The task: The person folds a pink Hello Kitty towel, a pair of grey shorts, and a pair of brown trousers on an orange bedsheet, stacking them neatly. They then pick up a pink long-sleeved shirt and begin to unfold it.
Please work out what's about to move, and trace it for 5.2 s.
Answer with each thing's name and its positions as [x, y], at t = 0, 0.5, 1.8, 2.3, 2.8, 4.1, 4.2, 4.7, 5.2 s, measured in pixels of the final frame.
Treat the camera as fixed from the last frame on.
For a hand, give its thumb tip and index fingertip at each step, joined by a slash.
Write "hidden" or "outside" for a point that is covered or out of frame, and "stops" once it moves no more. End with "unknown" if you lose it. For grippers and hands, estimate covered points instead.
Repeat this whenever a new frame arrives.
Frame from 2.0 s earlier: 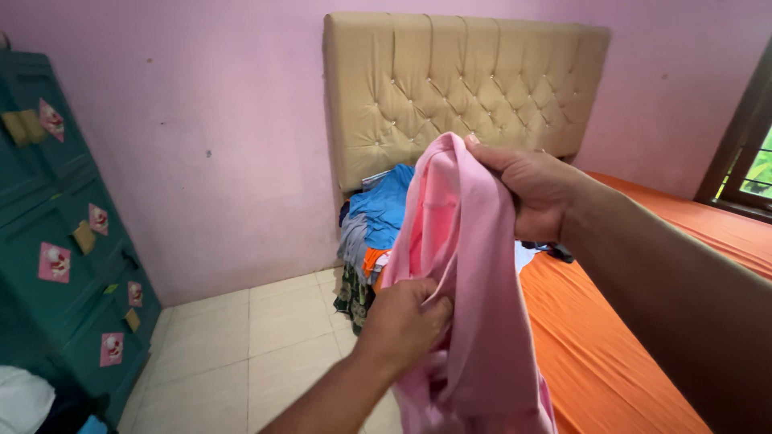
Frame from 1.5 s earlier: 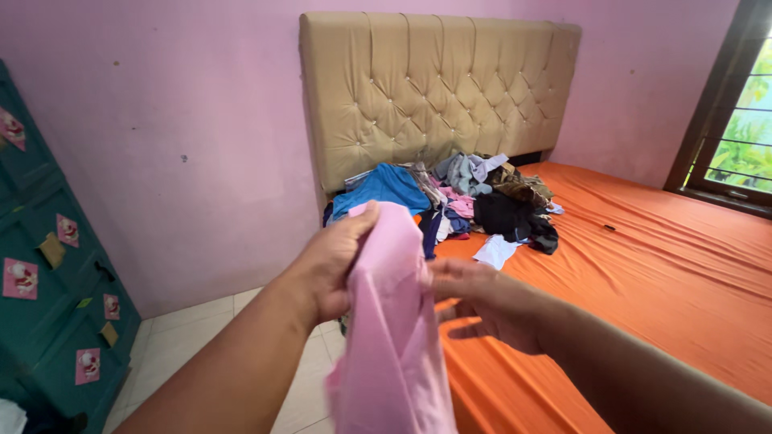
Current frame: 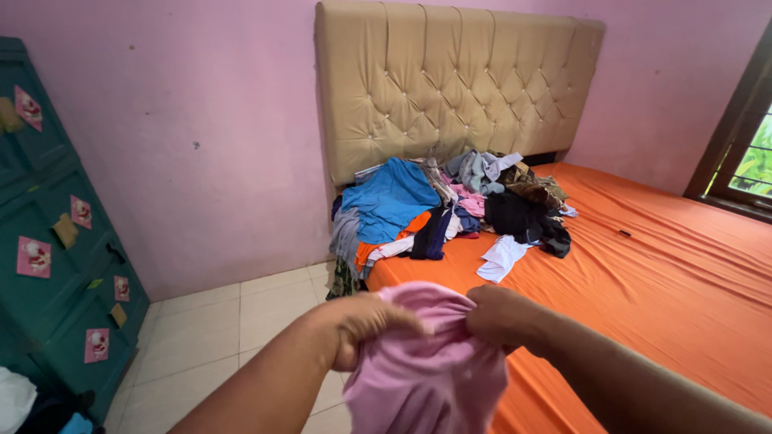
pink long-sleeved shirt: [425, 364] [436, 343] [420, 342] [414, 349] [422, 345] [448, 345] [453, 351] [458, 342] [419, 339]
left hand: [425, 329]/[429, 328] [407, 276]/[422, 281] [418, 272]/[430, 281] [409, 297]/[415, 311] [408, 292]/[429, 290] [483, 305]/[474, 289] [489, 310]/[487, 290] [497, 297]/[494, 288] [338, 239]/[356, 255]
right hand: [462, 327]/[461, 322] [439, 310]/[433, 298] [446, 299]/[438, 294] [439, 280]/[416, 288] [449, 302]/[438, 300] [428, 315]/[415, 302] [439, 308]/[436, 295] [537, 322]/[543, 269] [461, 297]/[472, 283]

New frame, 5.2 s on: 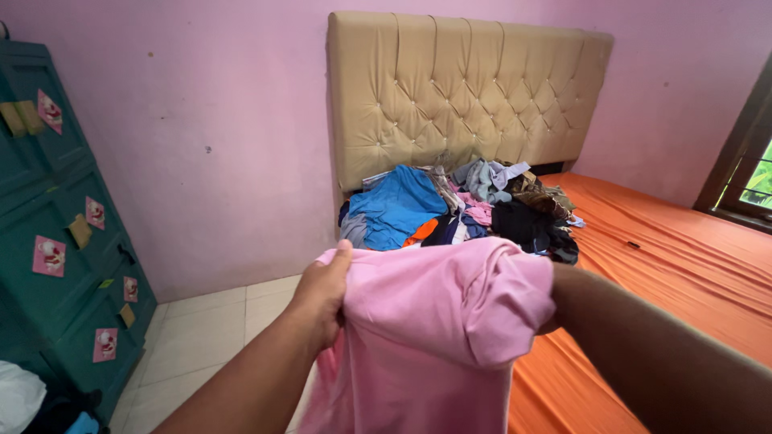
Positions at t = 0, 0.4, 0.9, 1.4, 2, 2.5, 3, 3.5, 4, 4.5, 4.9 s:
pink long-sleeved shirt: [425, 338] [320, 346] [391, 348] [403, 356] [416, 332] [457, 354] [440, 389] [402, 326] [434, 336] [380, 359] [365, 359]
left hand: [346, 238]/[363, 254] [210, 274]/[227, 290] [403, 217]/[422, 241] [363, 220]/[389, 238] [358, 317]/[342, 324] [334, 358]/[342, 351] [458, 268]/[462, 262] [398, 214]/[414, 225] [415, 238]/[419, 241] [230, 247]/[237, 244] [241, 276]/[246, 278]
right hand: [466, 297]/[476, 284] [598, 240]/[605, 247] [434, 255]/[426, 256] [410, 252]/[413, 263] [463, 154]/[442, 167] [496, 197]/[485, 203] [421, 317]/[403, 307] [455, 209]/[425, 222] [458, 230]/[426, 248] [490, 274]/[477, 285] [494, 257]/[510, 259]

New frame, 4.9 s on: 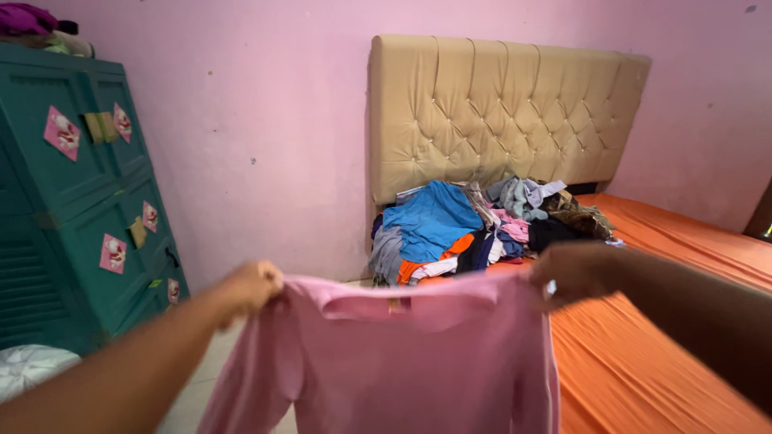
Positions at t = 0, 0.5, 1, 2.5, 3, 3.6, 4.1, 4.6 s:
pink long-sleeved shirt: [404, 368] [397, 392] [434, 325] [697, 351] [599, 359] [563, 376] [577, 433] [587, 398]
left hand: [279, 283]/[283, 285] [257, 363]/[256, 375] [291, 193]/[290, 198] [578, 266]/[572, 272] [486, 295]/[481, 297] [504, 296]/[501, 300] [522, 267]/[519, 259] [599, 305]/[597, 303]
right hand: [530, 273]/[546, 277] [560, 364]/[564, 355] [571, 230]/[585, 250] outside [618, 299]/[613, 298] [619, 368]/[623, 370] outside outside

